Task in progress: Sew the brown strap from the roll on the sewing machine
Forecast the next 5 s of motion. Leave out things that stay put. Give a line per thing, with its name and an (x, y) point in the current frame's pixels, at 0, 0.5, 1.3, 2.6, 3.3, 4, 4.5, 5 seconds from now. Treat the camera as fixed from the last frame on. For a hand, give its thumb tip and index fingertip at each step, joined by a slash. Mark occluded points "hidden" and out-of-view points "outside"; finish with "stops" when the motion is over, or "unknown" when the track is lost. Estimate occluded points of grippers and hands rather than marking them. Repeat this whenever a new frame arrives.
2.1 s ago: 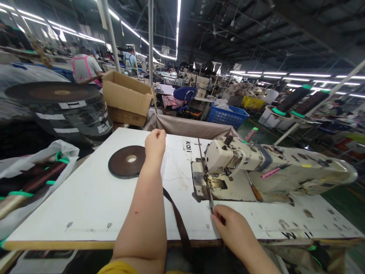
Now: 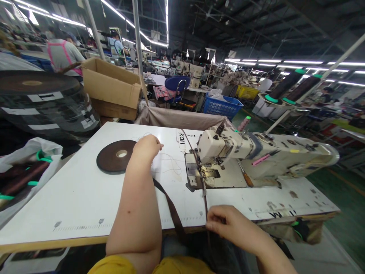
brown strap: (206, 205) (205, 195) (204, 195) (204, 193) (206, 209) (204, 196) (205, 208) (203, 208)
thin pale thread: (172, 166) (172, 164) hidden (175, 167) (170, 168) (164, 154) (174, 166) (174, 165)
left hand: (163, 146)/(159, 148) (155, 125)/(160, 130) unknown
right hand: (209, 223)/(212, 228) (207, 201)/(209, 208) (204, 204)/(207, 210) (205, 198)/(209, 204) (206, 202)/(212, 207) (205, 200)/(209, 207) (211, 236)/(217, 239) (212, 253)/(210, 253)

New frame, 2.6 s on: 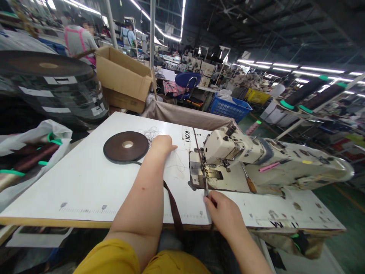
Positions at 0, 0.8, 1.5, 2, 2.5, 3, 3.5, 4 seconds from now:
brown strap: (206, 193) (208, 209) (206, 196) (206, 208) stops
thin pale thread: (179, 164) (174, 164) (169, 150) (178, 162) (178, 161) (174, 149) stops
left hand: (175, 146)/(171, 145) (155, 122)/(153, 122) (194, 156)/(191, 153) (182, 139)/(181, 140) (192, 142)/(189, 145) (196, 161)/(200, 158) (195, 173)/(196, 165) (197, 167)/(196, 167)
right hand: (207, 198)/(210, 205) (208, 203)/(213, 208) (207, 200)/(211, 207) (210, 236)/(216, 240) (210, 253)/(208, 252) outside outside outside

